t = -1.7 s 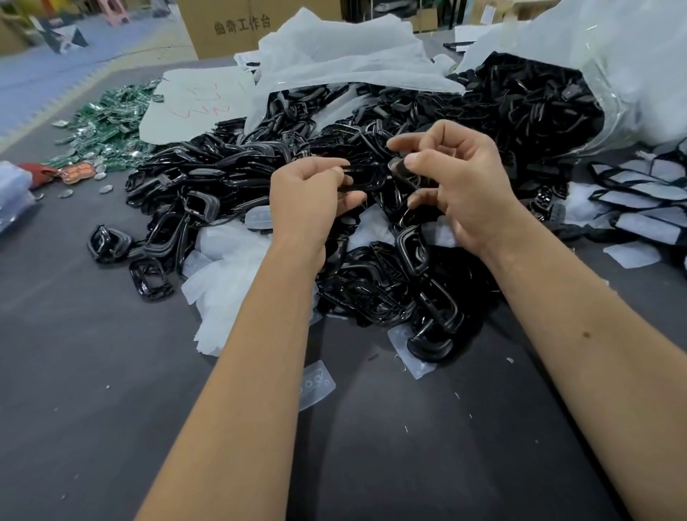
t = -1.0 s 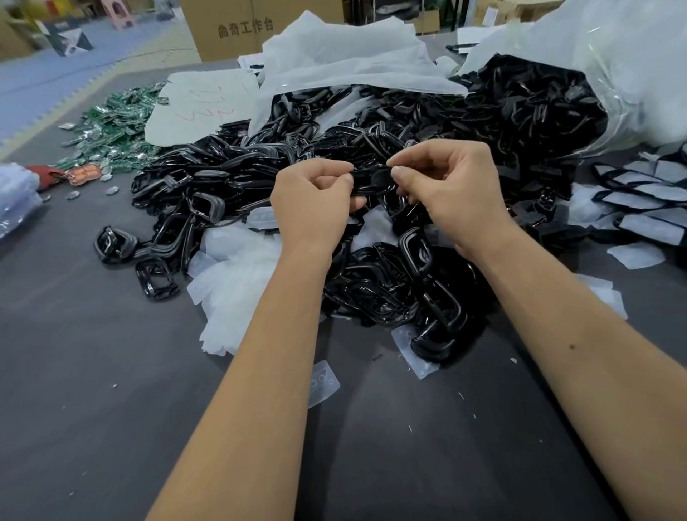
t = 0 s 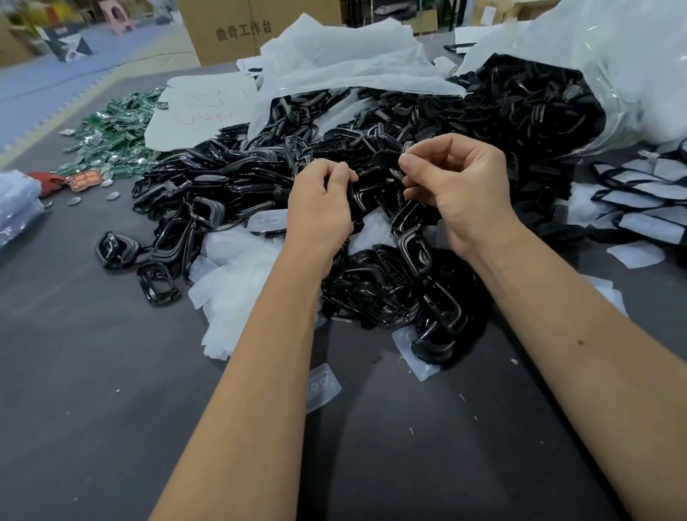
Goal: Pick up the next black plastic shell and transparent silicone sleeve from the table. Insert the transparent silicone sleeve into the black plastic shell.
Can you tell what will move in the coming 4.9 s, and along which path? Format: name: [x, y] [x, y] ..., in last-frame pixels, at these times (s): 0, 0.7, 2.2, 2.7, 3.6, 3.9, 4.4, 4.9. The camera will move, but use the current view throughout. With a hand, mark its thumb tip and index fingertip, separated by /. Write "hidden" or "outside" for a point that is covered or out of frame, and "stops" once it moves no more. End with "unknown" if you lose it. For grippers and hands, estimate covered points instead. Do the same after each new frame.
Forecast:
black plastic shell: [364, 190] [365, 184] [354, 183] [335, 173] [331, 179] [338, 183] [348, 179] [355, 183]
black button insert: [388, 161] [371, 187] [356, 183] [337, 173] hidden hidden hidden hidden
transparent silicone sleeve: [375, 229] [375, 229] [375, 229] [375, 229] [362, 198] [369, 169] [381, 177] [405, 175]
left hand: [337, 167]/[354, 182] [348, 200]/[363, 178] [360, 192]/[347, 185] [338, 180]/[320, 173] [336, 184]/[324, 181] [344, 185]/[331, 181] [348, 193]/[351, 176] [355, 191]/[355, 174]
right hand: [399, 165]/[407, 161] [388, 180]/[392, 181] [416, 165]/[415, 178] [383, 218]/[383, 215] [371, 194]/[378, 192] [377, 165]/[390, 169] [370, 190]/[382, 162] [388, 173]/[413, 174]

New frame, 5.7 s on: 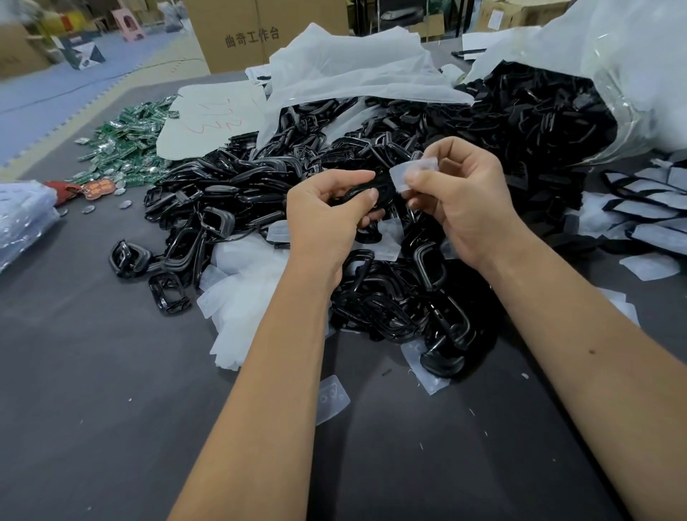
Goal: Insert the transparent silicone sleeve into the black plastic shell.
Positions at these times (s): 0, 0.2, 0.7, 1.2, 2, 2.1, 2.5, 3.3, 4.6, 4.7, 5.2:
transparent silicone sleeve: [413, 174] [400, 181] [384, 191] stops
left hand: [374, 199]/[375, 182] [371, 197]/[372, 182] [335, 153]/[381, 178] [343, 154]/[388, 177] [344, 159]/[384, 182] [346, 162]/[384, 182] [372, 203]/[382, 180] [368, 201]/[378, 181] [368, 193]/[378, 181] [377, 194]/[379, 181] [372, 196]/[376, 181]
right hand: [407, 181]/[421, 172] [399, 179]/[401, 173] [384, 183]/[406, 183] [385, 182]/[406, 186] [381, 184]/[405, 188] [381, 184]/[403, 188] [383, 180]/[404, 187] [392, 181]/[402, 194] [394, 181]/[392, 188] [394, 181]/[394, 188] [398, 171]/[387, 193]

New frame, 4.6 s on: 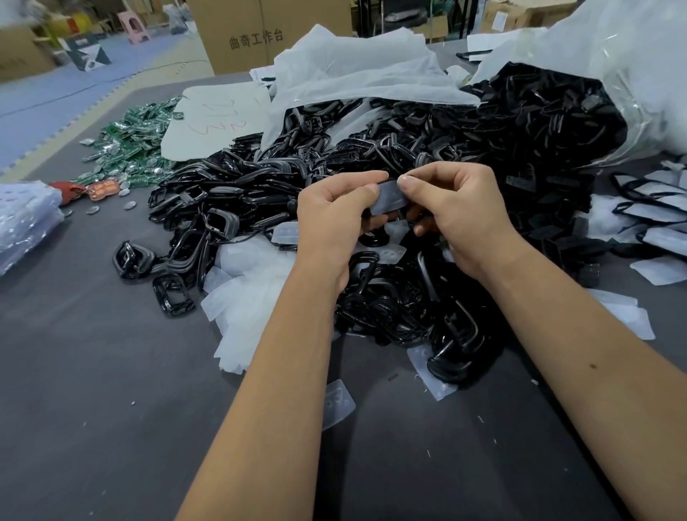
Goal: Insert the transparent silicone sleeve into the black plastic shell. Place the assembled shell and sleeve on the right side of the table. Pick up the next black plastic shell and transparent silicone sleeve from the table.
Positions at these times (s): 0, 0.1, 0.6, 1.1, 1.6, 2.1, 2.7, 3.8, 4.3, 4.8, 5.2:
black plastic shell: [384, 198] [384, 197] [385, 196] [386, 199] [367, 191] [379, 163] [381, 182] [474, 210] hidden hidden hidden
black button insert: hidden hidden hidden hidden hidden [379, 163] [382, 182] hidden hidden hidden hidden
transparent silicone sleeve: [386, 197] [385, 196] [386, 195] [387, 198] [370, 185] [370, 179] [370, 171] hidden hidden hidden hidden
left hand: [374, 194]/[384, 183] [384, 196]/[386, 183] [378, 198]/[382, 182] [382, 199]/[386, 184] [364, 192]/[367, 178] [355, 162]/[373, 171] [365, 179]/[374, 181] [447, 223]/[466, 212] [635, 225]/[634, 232] [452, 221]/[460, 206] [382, 216]/[370, 203]
right hand: [400, 182]/[399, 190] [400, 182]/[401, 189] [405, 173]/[394, 194] [402, 186]/[400, 196] [384, 188]/[382, 182] [397, 169]/[400, 179] [399, 191]/[391, 166] [520, 212]/[483, 205] outside/[650, 213] [518, 208]/[485, 194] [456, 209]/[437, 195]

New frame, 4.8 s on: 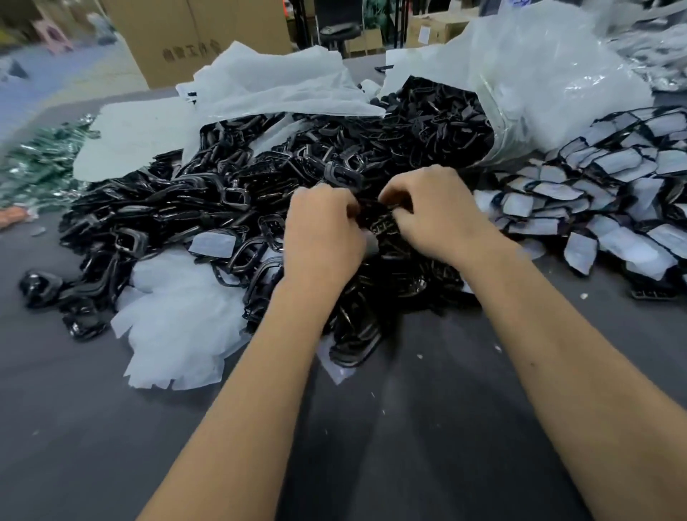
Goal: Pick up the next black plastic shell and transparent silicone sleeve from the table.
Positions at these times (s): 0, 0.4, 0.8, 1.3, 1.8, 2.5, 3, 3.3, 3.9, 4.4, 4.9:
black plastic shell: hidden hidden [269, 217] [280, 191] [274, 205] [274, 201] [290, 190] [297, 194] [299, 205] [297, 203] [282, 196]
black button insert: hidden hidden [345, 174] [317, 194] [303, 198] [316, 193] [337, 196] [317, 195] [307, 200] [305, 199] [287, 193]
left hand: [349, 222]/[357, 209] [289, 223]/[277, 212] [278, 224]/[268, 209] [262, 203]/[267, 191] [273, 222]/[281, 178] [257, 200]/[247, 201] [275, 206]/[276, 191] [283, 208]/[283, 196] [289, 212]/[294, 196] [295, 210]/[290, 200] [285, 203]/[272, 187]
right hand: [404, 207]/[378, 196] [357, 212]/[339, 200] [323, 179]/[341, 172] [327, 187]/[308, 181] [301, 200]/[309, 204] [323, 198]/[305, 181] [334, 192]/[338, 185] [310, 196]/[316, 190] [313, 202]/[324, 200] [307, 203]/[321, 205] [298, 196]/[307, 197]

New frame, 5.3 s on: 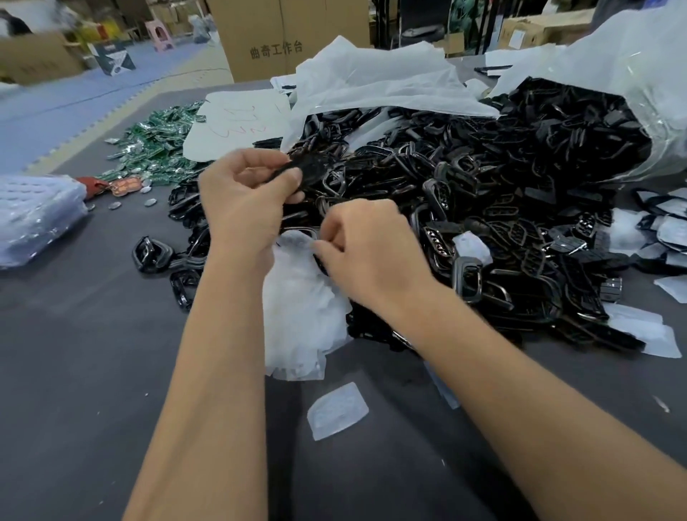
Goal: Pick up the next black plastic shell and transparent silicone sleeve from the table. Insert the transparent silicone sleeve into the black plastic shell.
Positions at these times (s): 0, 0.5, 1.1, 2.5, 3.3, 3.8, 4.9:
black plastic shell: [304, 170] [299, 158] [386, 193] [395, 201] [396, 198] [397, 197] [416, 206]
transparent silicone sleeve: [301, 243] [349, 196] [424, 199] [440, 206] [471, 202] [439, 201] [422, 207]
left hand: [300, 179]/[288, 166] [293, 164]/[279, 155] [382, 196]/[383, 182] [390, 203]/[389, 192] [394, 203]/[393, 192] [392, 201]/[391, 190] [400, 199]/[422, 188]
right hand: [307, 237]/[324, 239] [345, 199]/[365, 215] [415, 214]/[432, 209] [427, 189]/[441, 204] [457, 182]/[439, 189] [441, 193]/[440, 179] [431, 187]/[443, 199]

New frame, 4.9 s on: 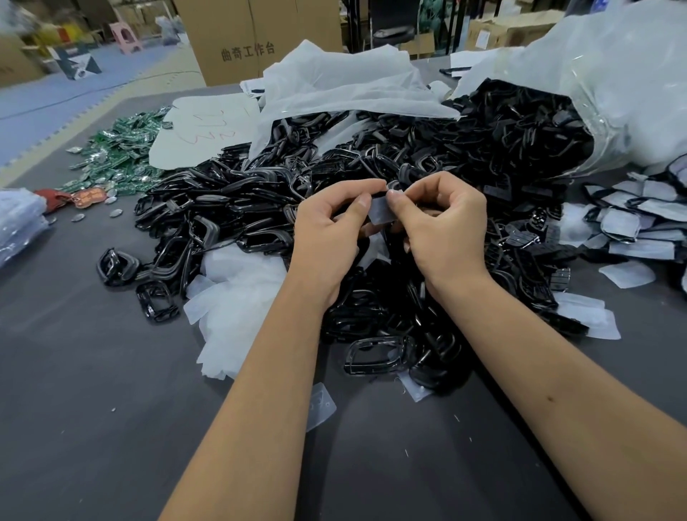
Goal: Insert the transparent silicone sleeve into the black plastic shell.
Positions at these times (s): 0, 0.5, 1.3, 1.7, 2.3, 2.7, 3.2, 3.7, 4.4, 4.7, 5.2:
black plastic shell: [378, 208] [386, 208] [393, 214] [386, 212] [382, 206] [380, 212] [382, 212] [382, 214] [381, 213] [380, 208] [375, 207]
transparent silicone sleeve: [382, 209] [388, 208] [397, 214] [389, 212] [384, 205] [382, 211] [383, 212] [383, 213] [381, 212] [380, 207] [376, 206]
left hand: [362, 202]/[383, 191] [361, 209]/[379, 198] [388, 214]/[386, 209] [384, 214]/[384, 210] [367, 211]/[370, 207] [369, 214]/[374, 206] [368, 209]/[374, 206] [371, 210]/[376, 205] [363, 211]/[375, 205] [367, 201]/[376, 203] [364, 208]/[376, 196]
right hand: [392, 189]/[404, 201] [401, 186]/[413, 199] [405, 184]/[418, 201] [399, 187]/[414, 204] [402, 182]/[407, 196] [400, 193]/[409, 196] [399, 200]/[394, 196] [396, 195]/[394, 200] [394, 201]/[387, 200] [395, 196]/[386, 195] [398, 192]/[382, 190]

